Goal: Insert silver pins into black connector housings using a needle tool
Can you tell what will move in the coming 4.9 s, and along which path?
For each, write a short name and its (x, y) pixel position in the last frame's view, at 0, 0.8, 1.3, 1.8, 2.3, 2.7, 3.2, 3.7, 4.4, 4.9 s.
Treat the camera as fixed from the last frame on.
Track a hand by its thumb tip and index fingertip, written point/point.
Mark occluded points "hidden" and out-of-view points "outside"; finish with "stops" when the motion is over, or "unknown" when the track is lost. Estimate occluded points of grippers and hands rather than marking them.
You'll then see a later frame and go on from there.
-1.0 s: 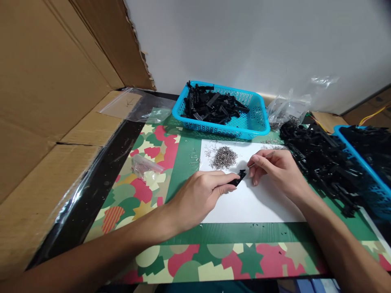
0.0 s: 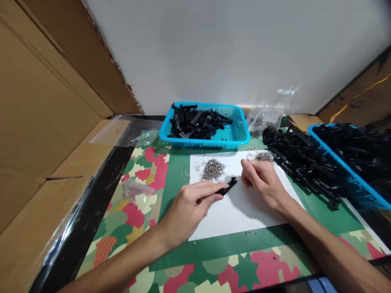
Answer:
black connector housing: hidden hidden hidden (215, 121) (224, 127) (214, 179) (215, 171) (207, 165) (207, 170) (210, 175)
thin metal needle tool: (267, 151) (295, 127) hidden hidden hidden hidden hidden (235, 170) hidden hidden
left hand: (221, 194)/(231, 189) (202, 188)/(214, 170) (210, 205)/(224, 190) (211, 205)/(224, 198) (203, 179)/(210, 175) (209, 185)/(210, 179) (211, 174)/(204, 173) (208, 173)/(211, 173) (216, 182)/(218, 188) (221, 185)/(213, 191)
right hand: (240, 162)/(247, 185) (295, 133)/(295, 137) (210, 134)/(211, 129) (214, 125)/(214, 123) (231, 128)/(230, 128) (225, 177)/(228, 177) (227, 173)/(228, 177) (228, 176)/(232, 180) (218, 185)/(222, 185) (219, 187)/(214, 190)

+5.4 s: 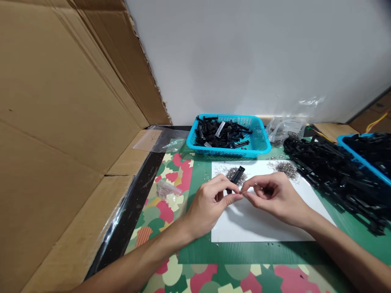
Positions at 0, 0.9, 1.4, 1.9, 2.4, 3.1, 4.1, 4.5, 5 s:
black connector housing: (236, 178) (240, 178) (240, 180) (239, 190) (249, 194) (246, 201) (245, 201) (249, 197) (238, 187)
thin metal needle tool: hidden (263, 205) (257, 204) (259, 191) (258, 188) (256, 183) (253, 186) hidden hidden
left hand: (241, 192)/(242, 194) (243, 193)/(238, 170) (241, 192)/(238, 171) (245, 193)/(247, 179) (242, 201)/(242, 194) (243, 206)/(247, 201) (242, 205)/(247, 201) (240, 203)/(242, 196) (239, 192)/(234, 188)
right hand: (243, 192)/(242, 197) (251, 192)/(243, 195) (249, 193)/(241, 193) (252, 190)/(247, 194) (259, 176)/(251, 178) (248, 180)/(253, 196) (244, 187)/(250, 199) (285, 152)/(291, 174) (265, 168)/(264, 172)

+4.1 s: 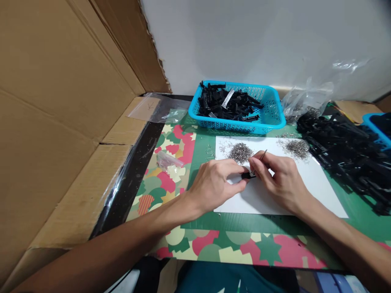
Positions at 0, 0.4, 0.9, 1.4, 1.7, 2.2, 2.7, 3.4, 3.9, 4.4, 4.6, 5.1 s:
black connector housing: (247, 176) (253, 172) (241, 161) (240, 148) (240, 148) (240, 147) (242, 146) (242, 148) (246, 157) (248, 173) stops
thin metal needle tool: (260, 160) hidden hidden hidden (269, 145) (264, 150) (264, 158) (261, 159) (272, 154) (265, 159) (263, 161) (261, 167)
left hand: (244, 179)/(249, 176) (242, 177)/(244, 171) (243, 165)/(237, 162) (240, 161)/(234, 161) (240, 162)/(240, 165) (240, 163)/(241, 164) (249, 165)/(246, 164) (246, 162)/(240, 168) (245, 167)/(246, 157) (249, 176)/(255, 172) (249, 177)/(257, 173) (248, 176)/(255, 180)
right hand: (250, 160)/(254, 174) (306, 122)/(305, 150) (271, 144)/(269, 149) (258, 148)/(254, 151) (262, 148)/(259, 153) (259, 153)/(259, 157) (258, 164)/(259, 171) (246, 163)/(245, 167) (261, 157)/(261, 165) (262, 169)/(268, 177) stops

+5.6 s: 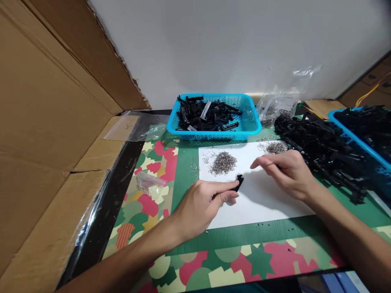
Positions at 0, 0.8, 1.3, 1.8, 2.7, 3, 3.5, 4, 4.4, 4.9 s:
black connector housing: hidden hidden hidden hidden hidden hidden hidden (232, 171) (225, 175) (202, 171)
thin metal needle tool: (250, 170) (258, 158) (253, 162) (289, 144) (359, 109) (291, 100) hidden hidden hidden (242, 156)
left hand: (233, 191)/(239, 184) (236, 192)/(242, 185) (233, 192)/(242, 187) (233, 185)/(239, 178) (229, 185)/(235, 186) (227, 186)/(233, 192) (226, 193)/(233, 197) (222, 180)/(219, 161) (225, 179)/(224, 174) (205, 161)/(205, 164)
right hand: (257, 160)/(250, 172) (242, 166)/(250, 177) (241, 171)/(249, 180) (257, 149)/(260, 173) (337, 110)/(345, 123) (277, 105)/(277, 113) (220, 126)/(219, 118) (240, 167)/(238, 166) (230, 173)/(234, 173) (234, 166)/(237, 168)

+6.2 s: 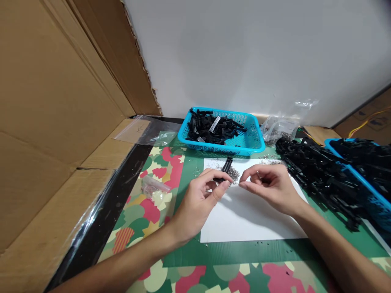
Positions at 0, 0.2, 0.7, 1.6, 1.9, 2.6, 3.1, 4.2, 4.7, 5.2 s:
black connector housing: (225, 170) (232, 176) (234, 178) (229, 179) (227, 177) (229, 172) (232, 174) (233, 175) (234, 177) (237, 177)
thin metal needle tool: (254, 177) (256, 179) (255, 183) hidden hidden hidden (255, 209) (252, 209) (253, 214) (253, 206)
left hand: (232, 182)/(233, 184) (240, 190)/(237, 191) (242, 193)/(231, 195) (235, 185)/(232, 190) (236, 186)/(231, 188) (230, 184)/(234, 188) (235, 190)/(231, 169) (234, 190)/(233, 170) (235, 191)/(234, 174) (237, 186)/(238, 177)
right hand: (240, 182)/(241, 185) (236, 188)/(236, 189) (235, 193)/(232, 193) (243, 189)/(235, 189) (237, 187)/(233, 191) (241, 188)/(238, 191) (244, 192)/(236, 196) (245, 192)/(234, 193) (242, 194)/(233, 194) (243, 191)/(232, 189)

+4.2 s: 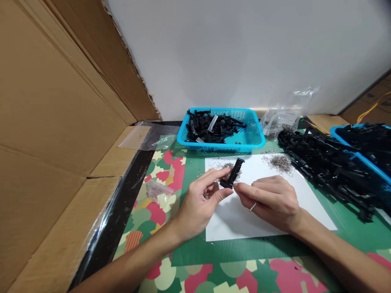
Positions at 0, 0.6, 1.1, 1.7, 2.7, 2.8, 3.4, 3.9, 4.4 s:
black connector housing: (233, 173) (234, 175) (238, 175) (233, 189) (240, 200) (240, 200) (241, 201) stops
thin metal needle tool: (253, 207) (255, 211) (254, 204) (255, 191) (249, 186) stops
left hand: (234, 188)/(233, 169) (236, 189)/(234, 172) (236, 185)/(239, 175) (238, 194)/(235, 183) (238, 205)/(241, 202) (239, 205)/(241, 203) (240, 204)/(241, 206) (238, 205)/(241, 211) (239, 206)/(242, 211)
right hand: (246, 190)/(234, 192) (243, 192)/(234, 192) (244, 189)/(232, 187) (242, 189)/(239, 193) (238, 174)/(245, 194) (236, 177)/(245, 196) (237, 176)/(244, 197) (236, 179)/(248, 202) (238, 178)/(248, 202)

